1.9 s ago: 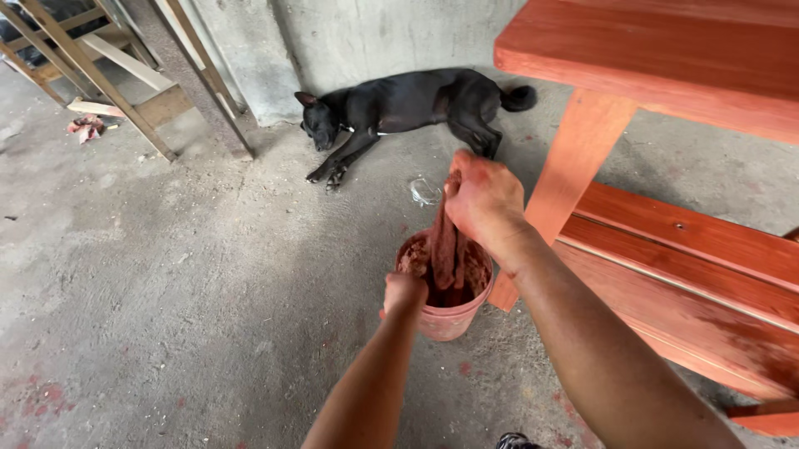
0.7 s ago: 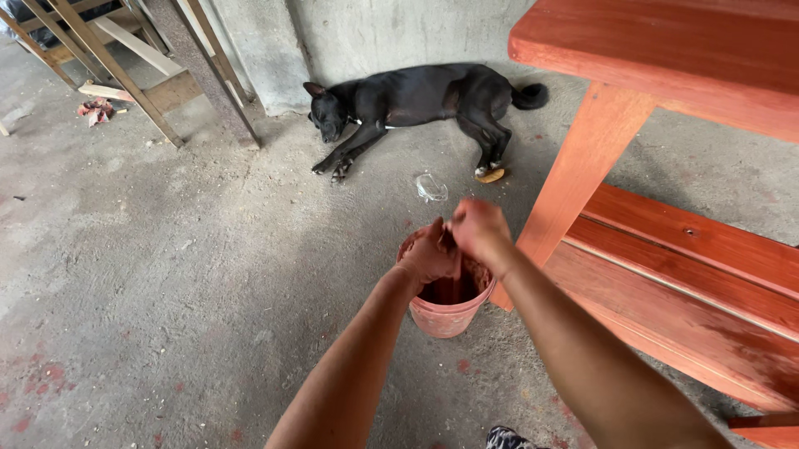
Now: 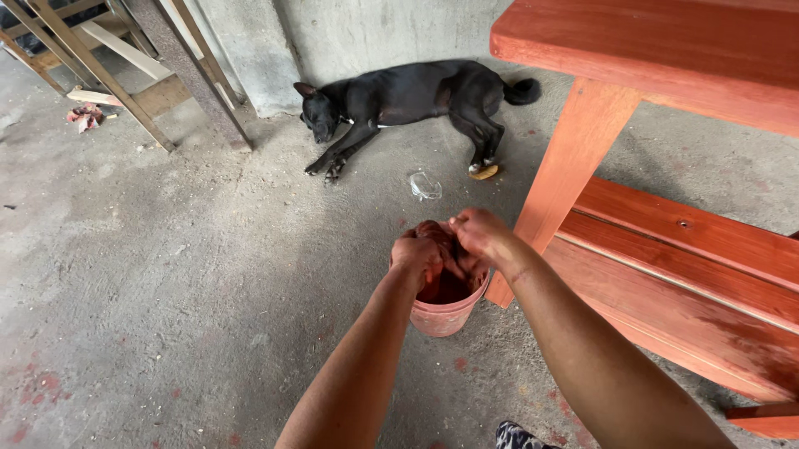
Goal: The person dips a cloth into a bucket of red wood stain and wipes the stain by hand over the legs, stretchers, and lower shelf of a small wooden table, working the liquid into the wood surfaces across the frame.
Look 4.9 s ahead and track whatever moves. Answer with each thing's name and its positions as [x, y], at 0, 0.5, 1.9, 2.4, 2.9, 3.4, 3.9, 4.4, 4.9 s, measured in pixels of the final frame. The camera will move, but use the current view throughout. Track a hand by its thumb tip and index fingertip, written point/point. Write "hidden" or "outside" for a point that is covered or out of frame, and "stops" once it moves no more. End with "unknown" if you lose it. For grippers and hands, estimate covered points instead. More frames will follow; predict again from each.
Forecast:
red-stained cloth rag: [447, 251] [449, 232] [445, 250] [450, 253] [449, 240] [448, 227] [459, 203] [446, 150] [571, 123]
left hand: [434, 255]/[427, 233] [434, 211]/[448, 210] [423, 240]/[429, 235] [431, 238]/[437, 235] [442, 232]/[438, 219] [450, 180]/[430, 175] [428, 207]/[404, 188] [423, 201]/[454, 199] [469, 143]/[495, 136]
right hand: [452, 220]/[456, 234] [471, 220]/[446, 219] [456, 222]/[457, 229] [459, 223]/[457, 223] [460, 253]/[473, 213] [478, 218]/[467, 219] [486, 171]/[489, 173] [463, 115]/[467, 79] [495, 134]/[527, 103]

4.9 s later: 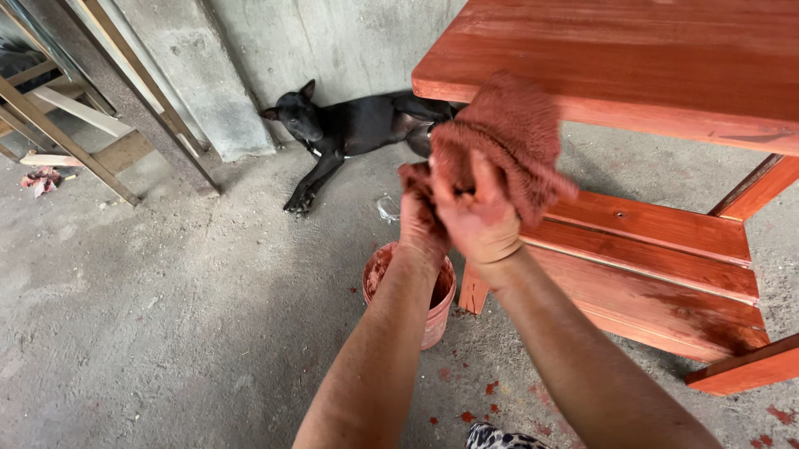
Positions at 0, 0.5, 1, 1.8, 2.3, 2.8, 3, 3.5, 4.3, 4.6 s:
red-stained cloth rag: [502, 143] [475, 122] [438, 114] [571, 156] outside outside outside outside [655, 195] [553, 181]
left hand: [422, 169]/[443, 160] [464, 162]/[477, 162] [454, 143]/[470, 154] [557, 188]/[561, 201] [796, 201]/[783, 217] outside outside [751, 233]/[751, 236] [575, 209]/[581, 214] [522, 209]/[528, 218]
right hand: [436, 160]/[457, 132] [418, 120]/[433, 92] [386, 129]/[404, 117] [523, 163]/[545, 116] outside outside outside outside [617, 177]/[642, 133] [530, 173]/[539, 145]

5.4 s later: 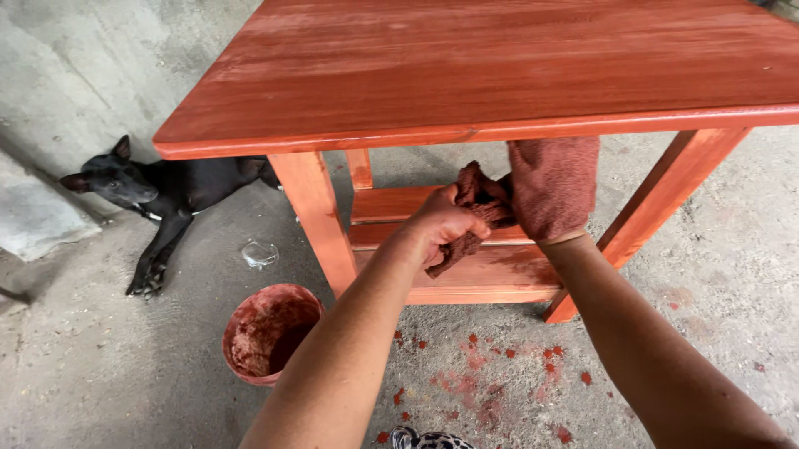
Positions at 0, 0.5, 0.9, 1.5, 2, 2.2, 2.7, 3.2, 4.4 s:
red-stained cloth rag: [539, 190] [602, 185] [533, 191] [348, 196] [361, 194] [364, 196] [362, 255] [362, 229] [350, 217]
left hand: [487, 233]/[483, 198] [529, 228]/[529, 193] [460, 246]/[468, 217] [350, 256]/[348, 248] [328, 276]/[339, 246] [333, 281]/[352, 245] [353, 295]/[344, 268] [370, 280]/[362, 250] [364, 244]/[360, 216]
right hand: [506, 151]/[511, 128] [614, 160]/[643, 121] [515, 159]/[532, 150] [314, 188]/[322, 191] [325, 167]/[315, 159] [340, 178]/[330, 170] [360, 203]/[359, 205] [347, 223]/[354, 187] [334, 181]/[321, 145]

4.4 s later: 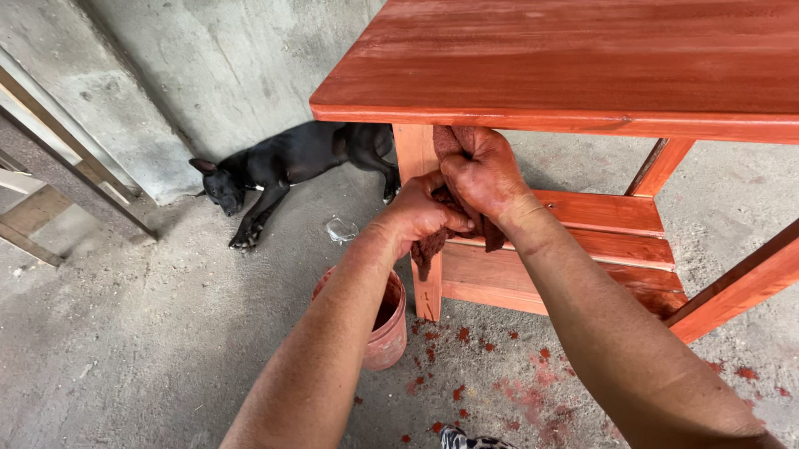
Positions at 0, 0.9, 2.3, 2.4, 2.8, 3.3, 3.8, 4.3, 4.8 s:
red-stained cloth rag: [457, 200] [566, 220] [648, 226] [625, 223] [489, 230] [437, 239] [428, 259] [456, 290] [478, 277]
left hand: [467, 227]/[465, 200] [561, 248]/[570, 203] [603, 253]/[619, 214] [578, 252]/[589, 208] [484, 259]/[489, 219] [426, 255]/[432, 218] [422, 286]/[420, 254] [462, 262]/[432, 228] [483, 233]/[461, 221]
right hand: [448, 162]/[440, 126] [591, 182]/[595, 142] [719, 165]/outside [692, 156]/[786, 119] [513, 161]/[560, 123] [430, 167]/[444, 135] [420, 235]/[449, 196] [485, 286]/[474, 286] [517, 256]/[464, 257]

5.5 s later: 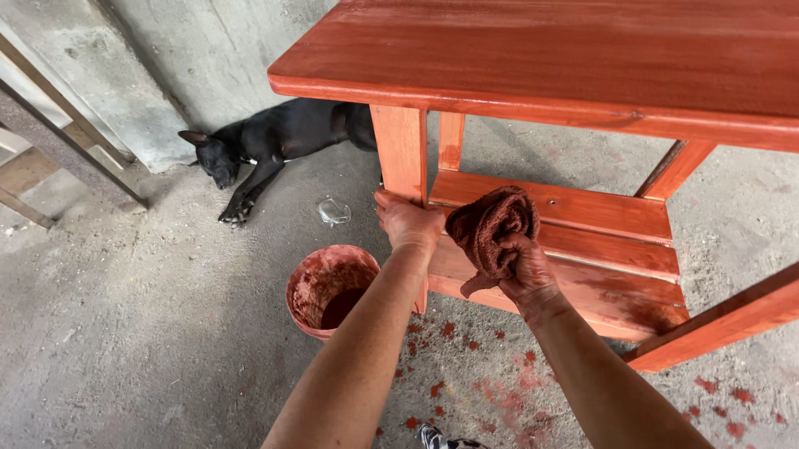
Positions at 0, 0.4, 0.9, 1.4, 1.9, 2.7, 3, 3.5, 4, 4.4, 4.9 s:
red-stained cloth rag: [492, 231] [517, 196] [552, 186] [580, 183] [544, 158] [530, 245] [547, 258] [552, 260] [537, 257] [470, 258] [493, 253]
left hand: [435, 204]/[396, 193] [431, 213]/[398, 198] [437, 201]/[395, 194] [447, 220]/[401, 208] [463, 178]/[406, 169] [458, 136]/[410, 119] [456, 134]/[409, 119] [455, 138]/[408, 118] [455, 136]/[403, 114] stops
right hand: [502, 239]/[491, 222] [519, 199]/[520, 168] [575, 168]/[581, 138] [603, 163]/[586, 137] [539, 180]/[574, 127] [532, 251]/[557, 225] [579, 276]/[574, 240] [590, 236]/[581, 220] [569, 224]/[585, 226] [476, 216]/[481, 216] [547, 231]/[535, 207]

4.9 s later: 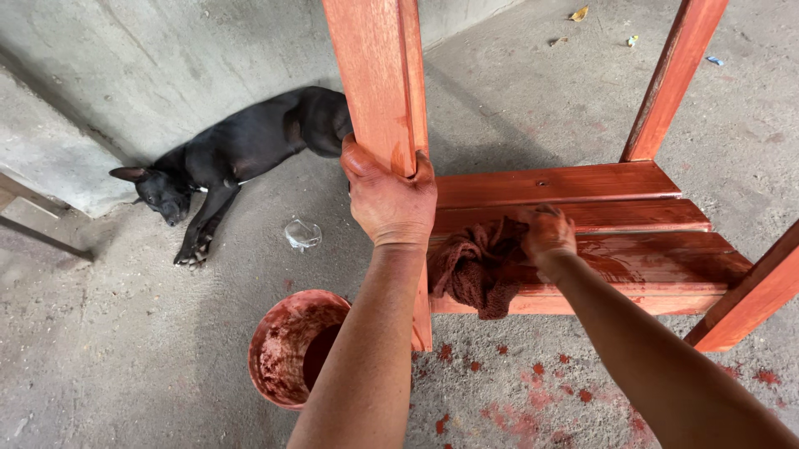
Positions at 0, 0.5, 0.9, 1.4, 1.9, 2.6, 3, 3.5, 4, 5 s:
red-stained cloth rag: [482, 263] [559, 240] [562, 227] [561, 227] [573, 225] [582, 225] [540, 228] [562, 226] [526, 226] [588, 215]
left hand: [422, 152]/[349, 134] [423, 158]/[357, 137] [429, 155]/[346, 123] [425, 152]/[349, 122] [425, 154]/[351, 124] [424, 150]/[352, 120] [426, 151]/[350, 121] [426, 149]/[351, 117] [425, 148]/[351, 117] [425, 142]/[352, 109]
right hand: [537, 232]/[520, 206] [648, 220]/[651, 232] [619, 220]/[621, 210] [612, 228]/[613, 209] [475, 238]/[479, 206] [482, 236]/[481, 232] [397, 228]/[395, 220] [469, 232]/[458, 231] [380, 218]/[378, 210] [509, 229]/[505, 224]

